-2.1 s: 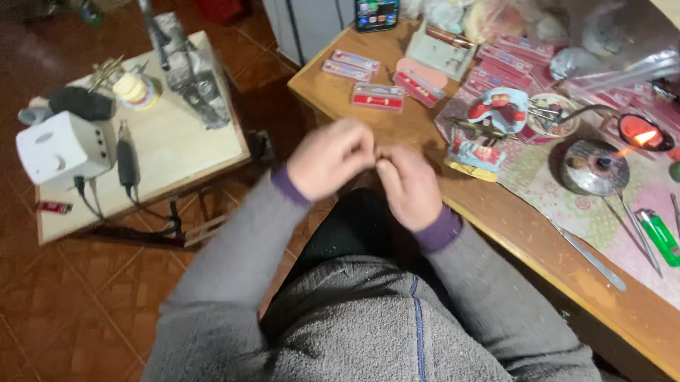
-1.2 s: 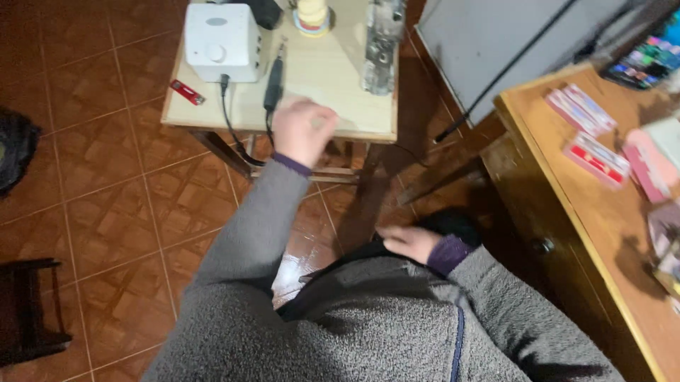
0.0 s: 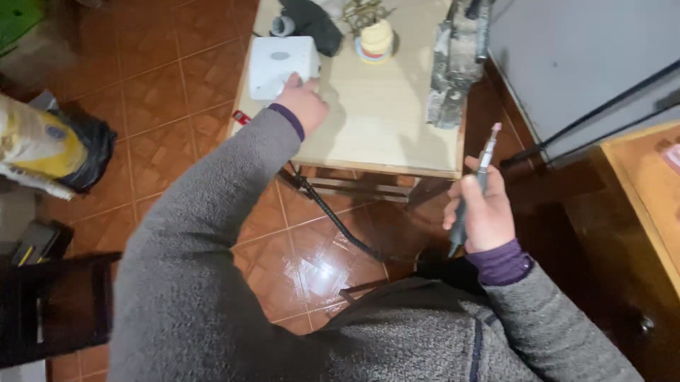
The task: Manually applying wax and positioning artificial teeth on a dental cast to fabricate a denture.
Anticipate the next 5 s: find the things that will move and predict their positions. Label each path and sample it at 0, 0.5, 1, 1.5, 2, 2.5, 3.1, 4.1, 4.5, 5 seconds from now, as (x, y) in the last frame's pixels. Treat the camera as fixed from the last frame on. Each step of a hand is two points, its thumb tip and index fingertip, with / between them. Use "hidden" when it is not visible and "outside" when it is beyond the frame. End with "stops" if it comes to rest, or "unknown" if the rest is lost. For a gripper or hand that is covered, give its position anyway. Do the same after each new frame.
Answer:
dark rotary handpiece with pink bur: (473, 194) (478, 214) (465, 248) (469, 254) (467, 253) (468, 251) (467, 253) (465, 259) (493, 253) (487, 248)
small artificial tooth: hidden hidden (441, 237) (449, 249) (450, 247) (450, 244) (451, 247) (447, 257) (445, 244) (446, 237)
left hand: (313, 115)/(314, 111) (339, 121)/(339, 115) (436, 235)/(435, 228) (449, 253)/(441, 242) (448, 252)/(443, 245) (447, 246)/(438, 241) (450, 251)/(443, 245) (445, 262)/(436, 251) (449, 254)/(446, 243) (449, 248)/(443, 240)
right hand: (468, 177)/(467, 164) (474, 196)/(461, 194) (435, 246)/(450, 240) (438, 253)/(448, 254) (435, 251)/(451, 253) (437, 247)/(456, 248) (434, 252)/(444, 252) (429, 266)/(454, 257) (448, 247)/(446, 246) (453, 241)/(448, 241)

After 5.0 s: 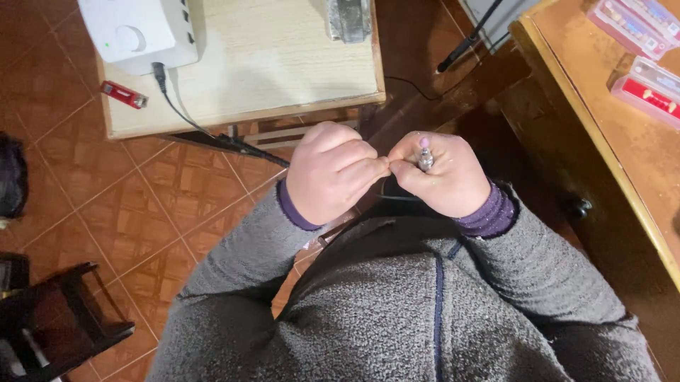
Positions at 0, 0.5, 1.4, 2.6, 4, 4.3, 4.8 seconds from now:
dark rotary handpiece with pink bur: (425, 163) (438, 157) (422, 80) hidden hidden hidden (627, 136)
small artificial tooth: (387, 163) (390, 167) (396, 173) hidden hidden outside hidden
left hand: (388, 173)/(379, 166) (277, 94)/(271, 87) (389, 187)/(389, 180) (332, 92)/(328, 93) outside outside outside
right hand: (399, 166)/(394, 167) (407, 147)/(428, 127) (368, 59)/(408, 34) (530, 307)/(530, 298) outside outside outside

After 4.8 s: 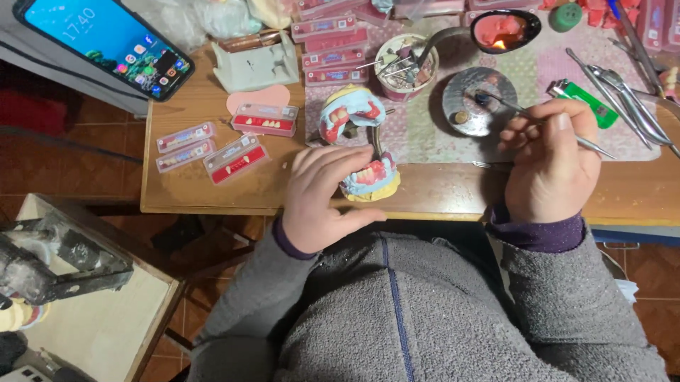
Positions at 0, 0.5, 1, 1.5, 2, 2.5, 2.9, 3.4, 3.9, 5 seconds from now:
metal wax carver: (547, 124) (551, 131) (549, 133) (551, 132) (552, 132) (555, 133) (551, 134) (553, 134) (431, 222) (419, 233)
left hand: (383, 217)/(366, 155) (381, 201)/(370, 161) (378, 204)/(373, 162) (383, 204)/(370, 162) (384, 205)/(371, 162) (383, 204)/(370, 161) (382, 206)/(369, 162) (382, 206)/(368, 162) (378, 209)/(366, 165) (368, 203)/(365, 165)
right hand: (561, 120)/(543, 119) (563, 125)/(541, 133) (564, 127)/(540, 135) (571, 126)/(546, 135) (572, 126)/(550, 132) (574, 128)/(550, 134) (568, 130)/(549, 128) (569, 130)/(550, 128) (418, 220)/(414, 201) (401, 225)/(401, 211)

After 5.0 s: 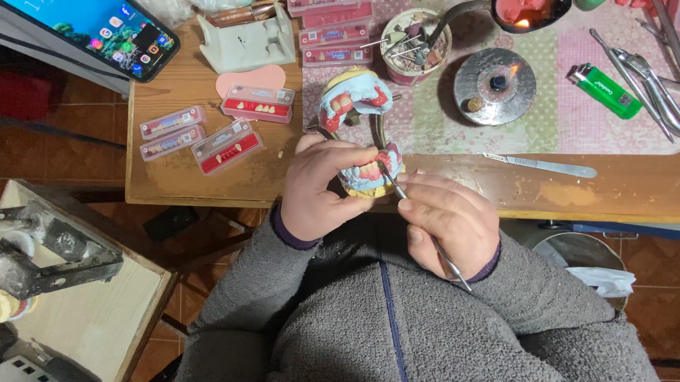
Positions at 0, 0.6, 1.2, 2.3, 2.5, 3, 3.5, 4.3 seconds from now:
metal wax carver: (425, 226) (425, 225) outside (446, 219) (443, 224) (448, 213) (425, 216) (436, 217)
hinged dental cast with wax and teeth: (361, 133) (363, 132) (389, 128) (361, 133) (360, 132) (359, 134) stops
left hand: (371, 194)/(370, 154) (375, 194)/(372, 153) (390, 192)/(375, 150) (388, 199)/(375, 152) stops
right hand: (408, 220)/(409, 205) (408, 216)/(406, 204) (665, 19)/(625, 25) (439, 223)/(431, 202) (437, 227)/(429, 210) (445, 218)/(435, 197) (420, 224)/(415, 205) (431, 237)/(427, 206)

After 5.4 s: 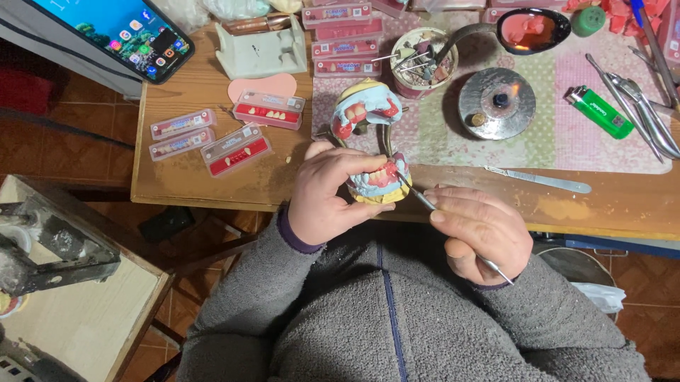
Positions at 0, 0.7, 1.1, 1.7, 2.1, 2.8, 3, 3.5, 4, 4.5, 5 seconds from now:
small artificial tooth: (289, 158) (289, 158) (289, 158) (289, 158) (318, 159) (383, 162) (382, 148) (396, 145) (382, 163) stops
metal wax carver: (455, 227) (456, 226) (614, 170) (571, 143) (558, 129) stops
hinged dental cast with wax and teeth: (372, 141) (373, 142) (383, 143) (348, 178) (348, 178) (348, 178) (348, 178) (348, 178) (350, 156) (349, 151) (357, 148)
left hand: (391, 209)/(383, 162) (391, 208)/(381, 161) (394, 206)/(384, 163) (267, 190)/(248, 197) (285, 180)/(277, 181) (368, 195)/(374, 190) (368, 177)/(379, 179) (341, 193)/(334, 159) (378, 205)/(353, 137) (377, 203)/(355, 134) (377, 204)/(358, 134)
right hand: (442, 240)/(437, 216) (444, 236)/(437, 211) (616, 196)/(596, 158) (574, 154)/(574, 151) (605, 180)/(603, 161) (383, 201)/(387, 184) (382, 185)/(385, 174) (405, 151)/(404, 147) (390, 172)/(378, 166) (389, 170)/(378, 159) (391, 171)/(381, 166)

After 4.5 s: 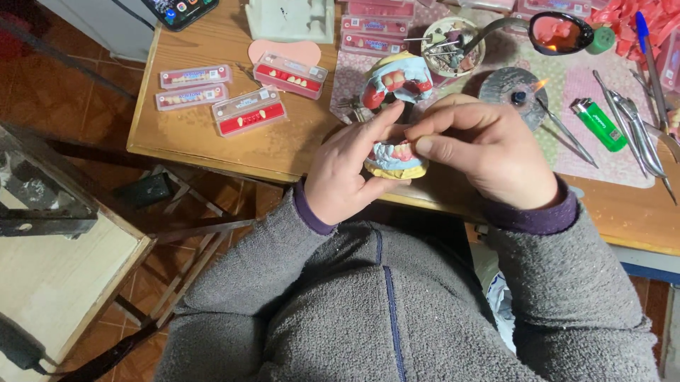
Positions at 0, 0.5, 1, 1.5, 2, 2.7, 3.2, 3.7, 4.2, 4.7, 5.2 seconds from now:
hinged dental cast with wax and teeth: (396, 117) (403, 116) (404, 117) (405, 118) (403, 119) (398, 121) (404, 119) (405, 123) (411, 140) (404, 142) (402, 142)
left hand: (401, 180)/(397, 105) (400, 181)/(401, 105) (400, 181)/(400, 105) (400, 180)/(399, 108) (398, 179)/(400, 107) (398, 179)/(398, 108) (399, 191)/(386, 114) (372, 74)/(394, 51) (395, 128)/(408, 95) (399, 185)/(417, 106) (397, 183)/(414, 105)
right hand: (424, 146)/(414, 134) (427, 145)/(417, 141) (426, 149)/(420, 142) (430, 147)/(422, 142) (427, 150)/(422, 143) (424, 149)/(422, 146) (460, 141)/(448, 117) (409, 192)/(447, 115) (412, 191)/(452, 108) (411, 194)/(434, 117) (409, 193)/(433, 119)

